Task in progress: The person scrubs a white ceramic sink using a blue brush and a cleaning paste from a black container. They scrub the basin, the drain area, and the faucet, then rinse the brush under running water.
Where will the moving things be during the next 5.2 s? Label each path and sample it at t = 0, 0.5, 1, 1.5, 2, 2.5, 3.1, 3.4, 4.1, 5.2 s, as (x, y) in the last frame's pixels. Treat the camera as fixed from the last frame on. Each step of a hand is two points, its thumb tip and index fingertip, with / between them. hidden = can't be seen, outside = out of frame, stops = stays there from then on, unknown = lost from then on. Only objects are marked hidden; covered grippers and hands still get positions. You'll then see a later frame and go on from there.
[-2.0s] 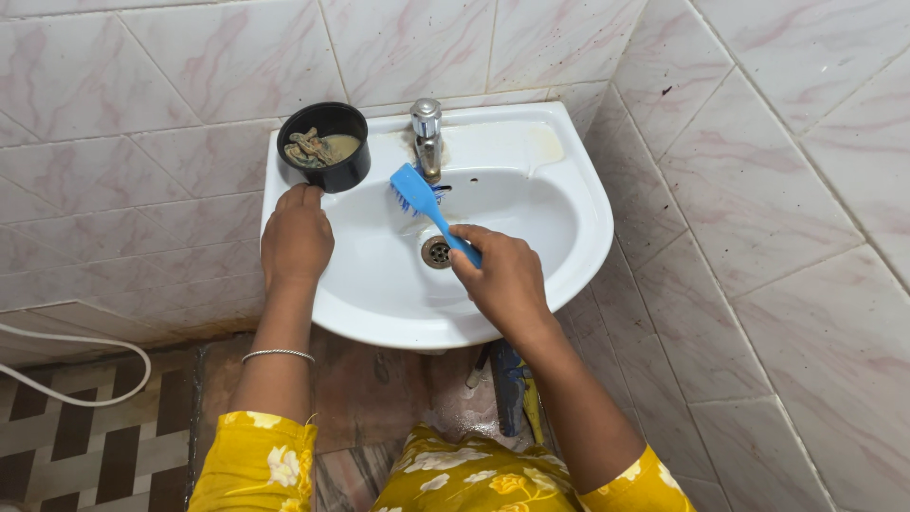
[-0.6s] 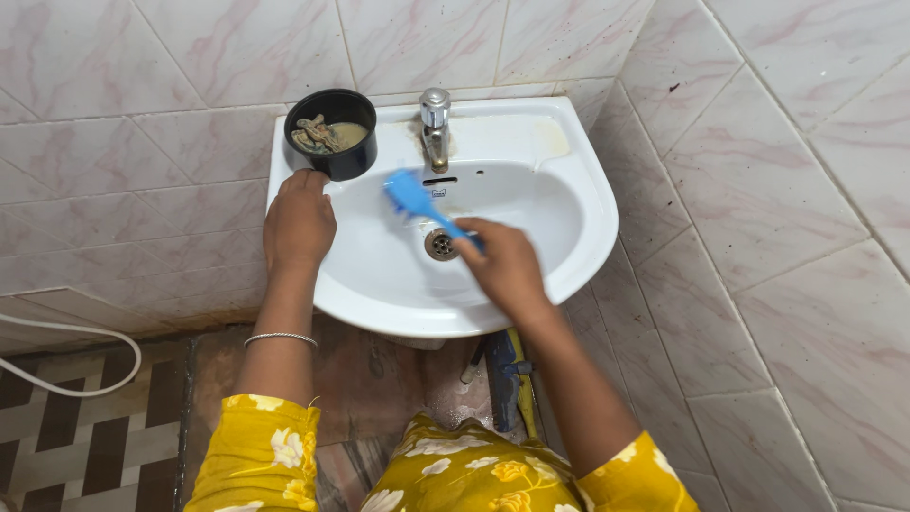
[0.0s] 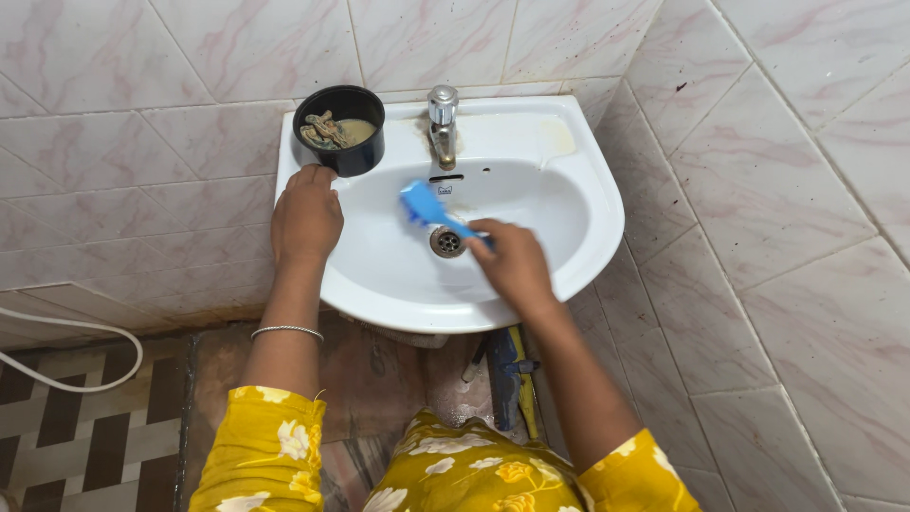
blue scrub brush: (444, 219) (425, 243) (394, 254) (376, 255) (355, 241) (369, 252) (402, 262) (409, 266) (450, 261) (435, 260)
left hand: (334, 193)/(332, 178) (331, 191)/(332, 177) (315, 182)/(328, 174) (258, 156)/(281, 152) (260, 155)/(284, 146) (264, 154)/(292, 153) (278, 156)/(298, 157) (304, 176)/(306, 165) (307, 181)/(313, 170) (328, 196)/(323, 177)
right hand: (462, 237)/(467, 222) (451, 254)/(449, 248) (447, 260)/(438, 256) (426, 262)/(417, 251) (383, 266)/(382, 253) (399, 271)/(395, 257) (443, 261)/(434, 250) (460, 268)/(452, 260) (503, 261)/(498, 251) (466, 278)/(459, 259)

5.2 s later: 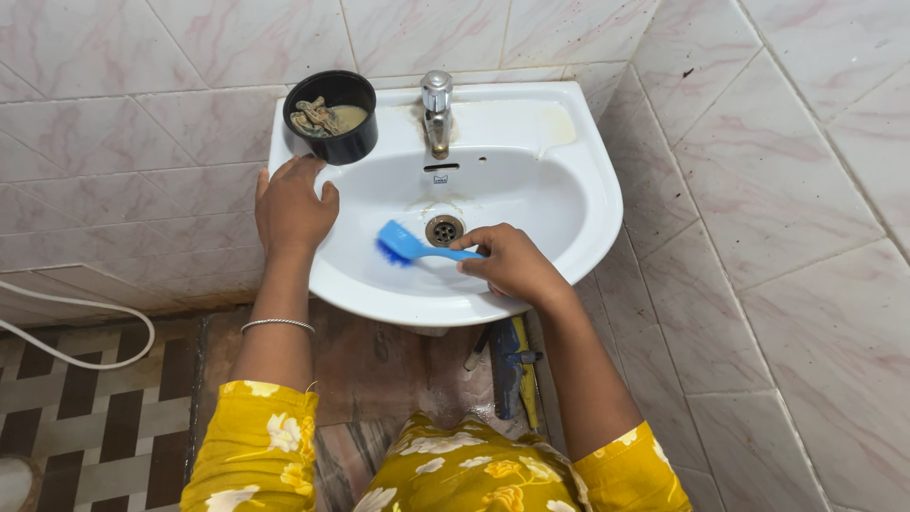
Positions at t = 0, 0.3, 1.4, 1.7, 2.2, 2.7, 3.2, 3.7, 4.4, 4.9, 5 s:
blue scrub brush: (435, 252) (440, 253) (592, 160) (591, 146) (534, 133) (567, 134) (584, 123) (518, 132) (551, 141) (541, 138) (536, 136)
left hand: (327, 185)/(323, 165) (331, 189)/(323, 163) (338, 192)/(334, 183) (378, 196)/(381, 179) (462, 139)/(445, 66) (474, 158)/(456, 74) (473, 154)/(457, 72) (468, 140)/(457, 73) stops
right hand: (466, 270)/(460, 251) (470, 269)/(464, 251) (609, 211)/(614, 177) (605, 179)/(610, 160) (544, 157)/(548, 146) (572, 155)/(580, 145) (598, 137)/(598, 134) (543, 156)/(545, 150) (560, 169)/(566, 162) (558, 166)/(562, 158) (554, 163)/(560, 157)

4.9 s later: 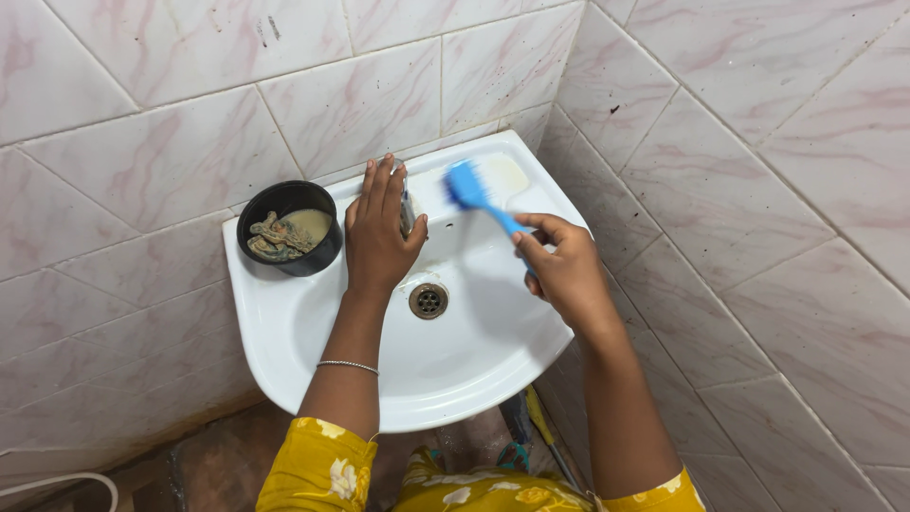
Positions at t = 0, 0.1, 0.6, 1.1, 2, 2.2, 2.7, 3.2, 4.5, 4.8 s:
blue scrub brush: (495, 212) (490, 211) (519, 204) (494, 205) (517, 212) (496, 214) (518, 214) (529, 213) (527, 216) (543, 210)
right hand: (518, 236)/(517, 223) (514, 234)/(515, 222) (524, 227)/(526, 213) (516, 228)/(512, 218) (532, 232)/(530, 223) (529, 232)/(524, 224) (538, 233)/(535, 225) (541, 233)/(539, 224) (542, 235)/(544, 224) (543, 234)/(548, 220)

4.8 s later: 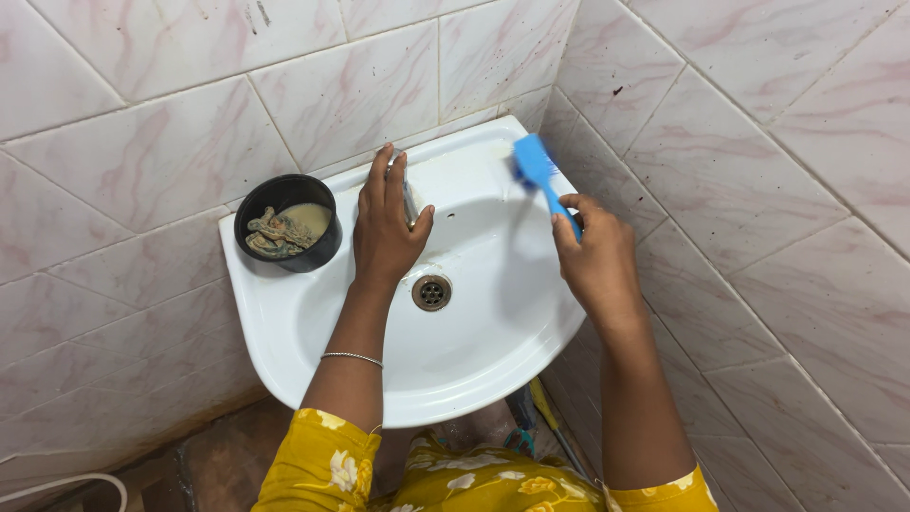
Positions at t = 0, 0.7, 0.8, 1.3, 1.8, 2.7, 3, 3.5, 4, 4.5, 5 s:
blue scrub brush: (550, 193) (535, 200) (512, 205) (536, 199) (551, 214) (600, 204) (575, 211) (494, 227) (493, 222) (525, 206) (512, 192)
left hand: (431, 211)/(401, 152) (433, 221)/(412, 161) (432, 218)/(415, 163) (431, 220)/(426, 184) (426, 221)/(424, 193) (427, 223)/(426, 196) (427, 224)/(426, 196) (431, 208)/(422, 175) (417, 208)/(418, 175) (425, 208)/(419, 178) (433, 216)/(417, 168)
right hand: (551, 217)/(556, 204) (540, 223)/(544, 210) (535, 225)/(535, 217) (549, 222)/(545, 210) (579, 231)/(578, 225) (611, 228)/(612, 222) (586, 230)/(586, 221) (528, 244)/(527, 238) (520, 240)/(522, 231) (541, 228)/(543, 220) (520, 216)/(522, 209)

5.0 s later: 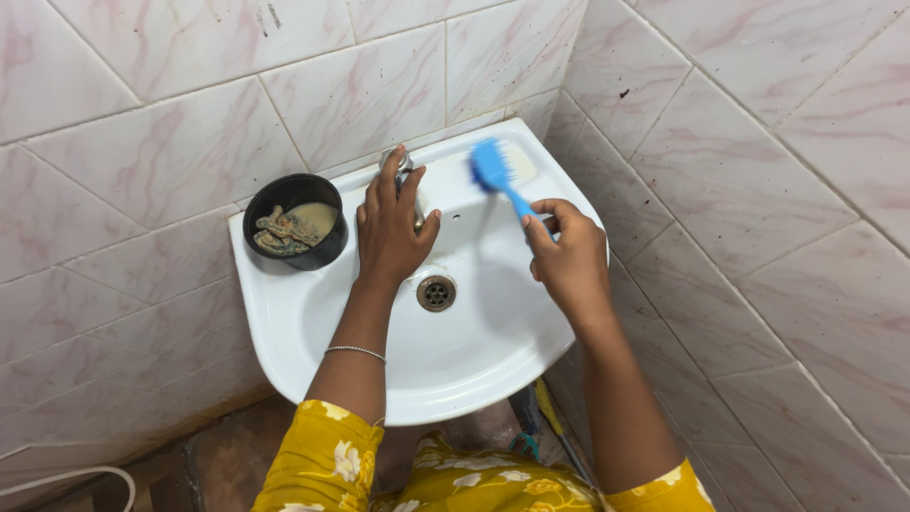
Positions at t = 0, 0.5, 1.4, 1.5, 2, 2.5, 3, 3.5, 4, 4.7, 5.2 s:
blue scrub brush: (513, 196) (471, 197) (498, 218) (526, 207) (554, 193) (545, 193) (540, 195) (472, 198) (509, 179) (469, 205) (520, 207)
left hand: (436, 218)/(421, 171) (438, 219)/(420, 167) (437, 221)/(420, 174) (437, 219)/(421, 175) (439, 219)/(429, 191) (440, 219)/(429, 190) (440, 220)/(429, 191) (438, 221)/(419, 174) (434, 218)/(407, 155) stops
right hand: (521, 220)/(523, 213) (496, 214)/(496, 213) (535, 229)/(531, 228) (547, 227)/(546, 224) (567, 216)/(572, 210) (561, 205)/(560, 205) (554, 211)/(552, 205) (488, 216)/(483, 209) (518, 202)/(514, 192) (498, 226)/(489, 217) (536, 230)/(537, 215)

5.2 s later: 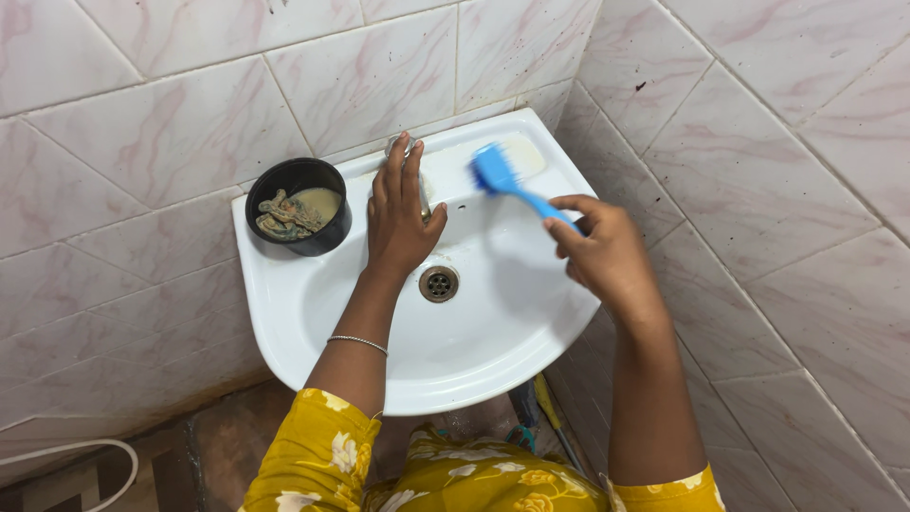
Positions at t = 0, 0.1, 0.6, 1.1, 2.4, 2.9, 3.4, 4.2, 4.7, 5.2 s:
blue scrub brush: (529, 199) (549, 194) (519, 212) (553, 213) (550, 234) (556, 221) (544, 224) (535, 209) (519, 212) (496, 214)
right hand: (544, 223)/(546, 208) (556, 222)/(561, 203) (548, 229)/(549, 219) (574, 233)/(575, 227) (566, 253)/(570, 240) (575, 243)/(578, 231) (562, 245)/(561, 233) (541, 233)/(545, 217) (530, 236)/(535, 220) (521, 237)/(522, 224)

